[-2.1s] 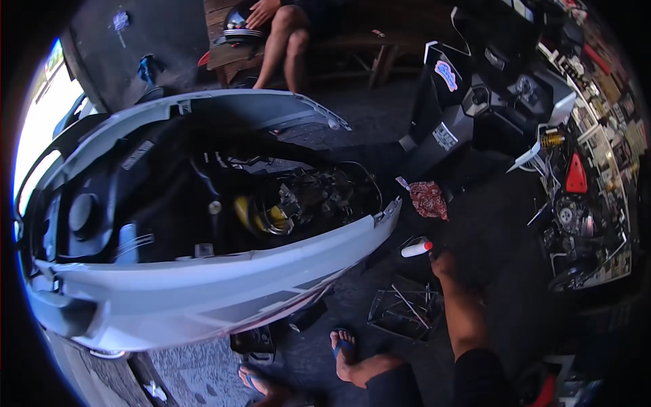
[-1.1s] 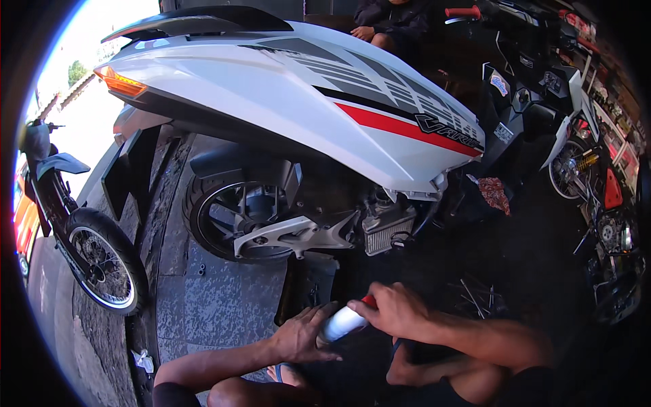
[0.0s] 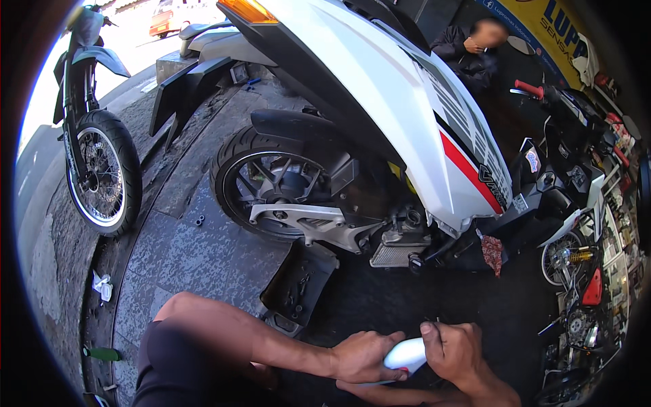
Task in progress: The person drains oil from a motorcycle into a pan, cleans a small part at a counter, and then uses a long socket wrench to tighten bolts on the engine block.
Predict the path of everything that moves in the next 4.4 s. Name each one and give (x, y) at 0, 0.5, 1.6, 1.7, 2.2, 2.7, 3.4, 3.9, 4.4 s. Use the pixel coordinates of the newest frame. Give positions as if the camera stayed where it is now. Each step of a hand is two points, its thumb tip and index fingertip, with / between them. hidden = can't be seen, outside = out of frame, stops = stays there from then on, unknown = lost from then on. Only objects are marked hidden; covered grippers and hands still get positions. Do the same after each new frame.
white plastic bottle with red and green label: (403, 357) (400, 354) (410, 385) (411, 388) (397, 390) (402, 390) (403, 350) (374, 323) (353, 310)
red bottle cap: hidden hidden hidden hidden hidden hidden hidden (395, 302) (380, 324)
left hand: (403, 379)/(400, 351) (404, 375)/(397, 352) outside outside/(410, 406) outside outside/(407, 404) (411, 362)/(425, 333) (368, 344)/(386, 310) (356, 321)/(355, 300)
right hand: (423, 331)/(430, 343) (423, 326)/(430, 342) outside/(431, 395) (430, 393)/(439, 375) (423, 395)/(434, 374) (433, 377)/(437, 370) (438, 317)/(440, 327) (399, 286)/(385, 303) (355, 325)/(361, 327)

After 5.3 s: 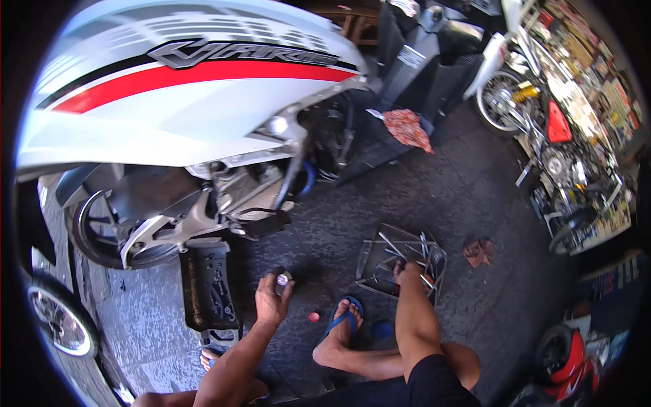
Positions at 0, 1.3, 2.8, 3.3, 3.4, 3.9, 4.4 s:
white plastic bottle with red and green label: (281, 282) (290, 283) (286, 290) (261, 272) (248, 259) (193, 228) (184, 227)
metal T-handle socket wrench: hidden (331, 299) (380, 291) stops
left hand: (296, 283)/(286, 271) (308, 277)/(298, 269) (287, 282)/(276, 278) (229, 267)/(227, 262) (202, 252)/(205, 249) (164, 243)/(193, 240) (158, 240)/(175, 235)
right hand: (418, 259)/(412, 259) (330, 335)/(326, 344) (268, 296)/(280, 282) (259, 286)/(275, 276) (241, 279)/(261, 266) (182, 254)/(208, 232) (176, 247)/(198, 220)

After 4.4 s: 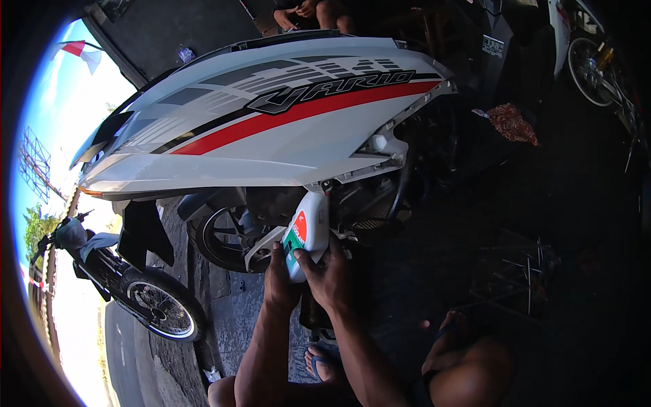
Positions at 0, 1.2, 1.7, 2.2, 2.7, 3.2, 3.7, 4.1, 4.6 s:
white plastic bottle with red and green label: (306, 236) (295, 231) (291, 233) (293, 232) (294, 232) (295, 232) (291, 231) stops
left hand: (281, 247)/(298, 243) (256, 236)/(275, 239) (255, 235)/(273, 236) (256, 236)/(275, 241) (260, 238)/(273, 238) (270, 245)/(268, 236) (273, 256)/(260, 232) (250, 240)/(263, 238) (261, 244)/(262, 236)
right hand: (298, 252)/(320, 229) (289, 244)/(309, 230) stops

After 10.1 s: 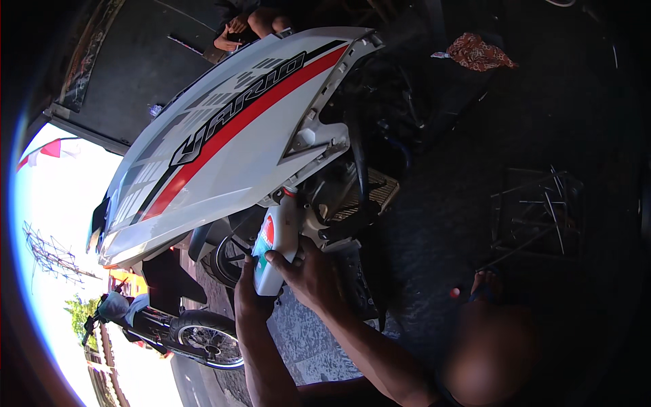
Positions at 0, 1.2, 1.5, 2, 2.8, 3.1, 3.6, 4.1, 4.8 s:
white plastic bottle with red and green label: (276, 244) (274, 245) (275, 246) (275, 244) (274, 245) (273, 244) (275, 242) (274, 244) (291, 243)
left hand: (244, 257)/(266, 257) (254, 261)/(264, 257) (275, 275)/(256, 254) (269, 270)/(260, 256) (248, 258)/(262, 254) (252, 262)/(259, 255) (260, 263)/(258, 252) (268, 274)/(252, 253) (300, 277)/(272, 254)
right hand: (270, 255)/(290, 242) (302, 248)/(306, 247) (341, 264)/(338, 267) (357, 275)/(354, 279) (357, 271)/(353, 275) (355, 270)/(351, 274) (357, 270)/(352, 275) (357, 270)/(351, 275) (351, 266)/(348, 270)

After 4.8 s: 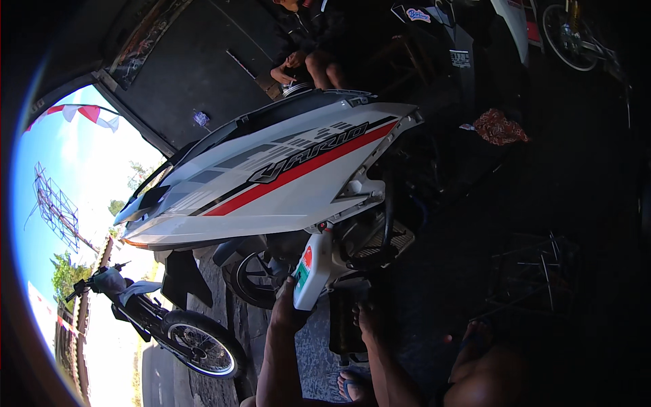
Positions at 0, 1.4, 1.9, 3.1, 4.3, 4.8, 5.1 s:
left hand: (314, 300)/(295, 275) (287, 272)/(300, 280) (285, 269)/(299, 278) (282, 267)/(296, 275) (279, 268)/(293, 278) (286, 273)/(291, 271) (289, 276)/(291, 272)
right hand: (358, 301)/(355, 305) (361, 279)/(355, 278) (366, 280)/(360, 276) (370, 279)/(364, 277) stops

